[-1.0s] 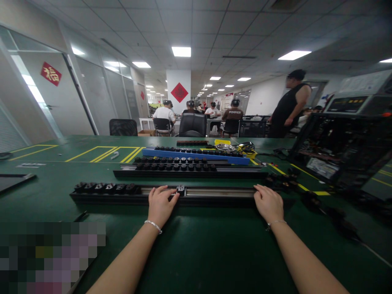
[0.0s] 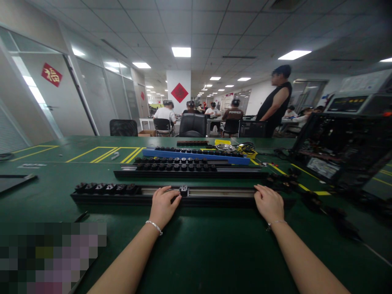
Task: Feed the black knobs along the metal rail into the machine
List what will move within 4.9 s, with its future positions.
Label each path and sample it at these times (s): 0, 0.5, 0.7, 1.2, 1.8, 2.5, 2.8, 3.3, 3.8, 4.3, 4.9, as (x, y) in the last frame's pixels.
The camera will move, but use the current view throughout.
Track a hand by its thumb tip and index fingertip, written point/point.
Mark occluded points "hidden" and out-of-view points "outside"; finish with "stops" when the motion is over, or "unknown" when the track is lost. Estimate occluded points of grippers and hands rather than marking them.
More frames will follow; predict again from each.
black knob: (184, 190) (186, 190) (186, 190) (188, 191) (190, 191) (192, 191) (194, 191) (195, 190) (197, 191) (198, 191) (203, 191)
left hand: (180, 196)/(181, 194) (181, 198)/(182, 195) (181, 198)/(182, 195) (182, 199)/(184, 195) (185, 201)/(186, 195) (187, 203)/(189, 195) (188, 204)/(191, 195) (190, 206)/(193, 195) (188, 208)/(193, 195) stops
right hand: (258, 192)/(254, 188) (258, 192)/(254, 188) (258, 192)/(253, 187) (258, 192)/(253, 188) (258, 192)/(254, 188) (257, 191)/(254, 187) (255, 191)/(252, 187) (227, 197)/(222, 191) (196, 192)/(195, 183) (197, 191)/(197, 185) (201, 191)/(201, 185)

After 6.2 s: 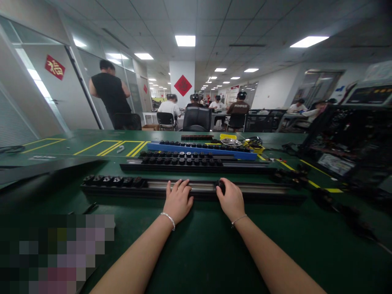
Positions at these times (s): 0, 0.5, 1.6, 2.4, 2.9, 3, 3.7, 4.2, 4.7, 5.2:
black knob: (220, 187) (224, 186) (232, 186) (239, 186) (247, 186) (250, 186) (254, 186) (260, 186) (263, 186) (266, 186)
right hand: (219, 186)/(220, 179) (223, 186)/(223, 180) (231, 186)/(231, 180) (238, 186)/(238, 180) (246, 186)/(247, 179) (248, 185)/(249, 179) (251, 186)/(253, 180) (256, 186)/(258, 181) (260, 186)/(261, 181) (263, 186)/(265, 180)

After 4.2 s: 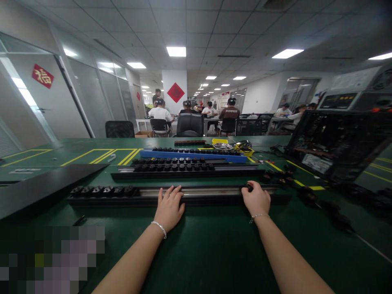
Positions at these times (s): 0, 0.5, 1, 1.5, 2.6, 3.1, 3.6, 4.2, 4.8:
black knob: (249, 189) (253, 188) (255, 188) (257, 191) (264, 191) (269, 190) (272, 190) (276, 191) (279, 191)
right hand: (246, 189)/(248, 183) (249, 189)/(251, 183) (252, 188)/(254, 182) (252, 190)/(256, 189) (260, 189)/(263, 189) (265, 189)/(268, 188) (268, 189)/(271, 188) (272, 189)/(276, 188) (275, 189)/(278, 188)

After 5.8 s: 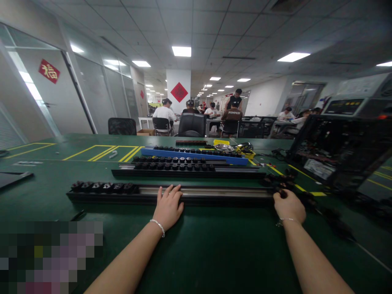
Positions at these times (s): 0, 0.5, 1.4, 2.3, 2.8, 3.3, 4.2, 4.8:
black knob: (282, 194) (288, 196) (310, 204) hidden hidden hidden hidden hidden
left hand: (181, 203)/(183, 197) (181, 203)/(183, 197) (181, 203)/(183, 198) (135, 187)/(127, 183) (133, 187)/(127, 184) (135, 187)/(129, 183) (141, 188)/(133, 186) (143, 188)/(137, 188)
right hand: (277, 192)/(281, 191) (282, 194)/(286, 193) (301, 201)/(307, 202) unknown

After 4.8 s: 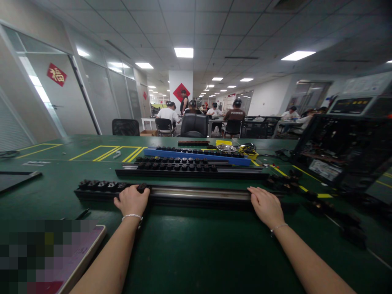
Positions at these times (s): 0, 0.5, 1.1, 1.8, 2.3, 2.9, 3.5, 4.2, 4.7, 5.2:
black knob: (142, 188) (145, 189) (148, 189) (151, 189) (152, 189) (156, 189) (160, 189) (163, 190) (165, 189) (167, 190)
left hand: (146, 188)/(140, 188) (149, 188)/(143, 188) (151, 188)/(145, 188) (155, 188)/(149, 188) (156, 188)/(150, 188) (161, 189)/(156, 189) (164, 189)/(159, 189) (166, 190)/(161, 189) (167, 189)/(163, 189) (169, 190)/(165, 189)

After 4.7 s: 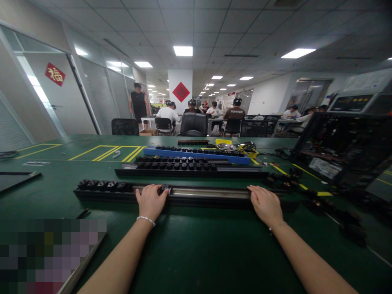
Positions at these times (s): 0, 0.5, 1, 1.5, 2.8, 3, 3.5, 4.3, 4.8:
black knob: (165, 189) (167, 190) (168, 189) (171, 189) (178, 189) (180, 189) (182, 190) (185, 189) (187, 190)
left hand: (167, 189)/(162, 188) (169, 189)/(165, 188) (169, 190)/(165, 187) (170, 190)/(167, 188) (174, 191)/(174, 188) (175, 192)/(175, 188) (178, 194)/(178, 192) (181, 196)/(181, 193) (182, 198)/(183, 193)

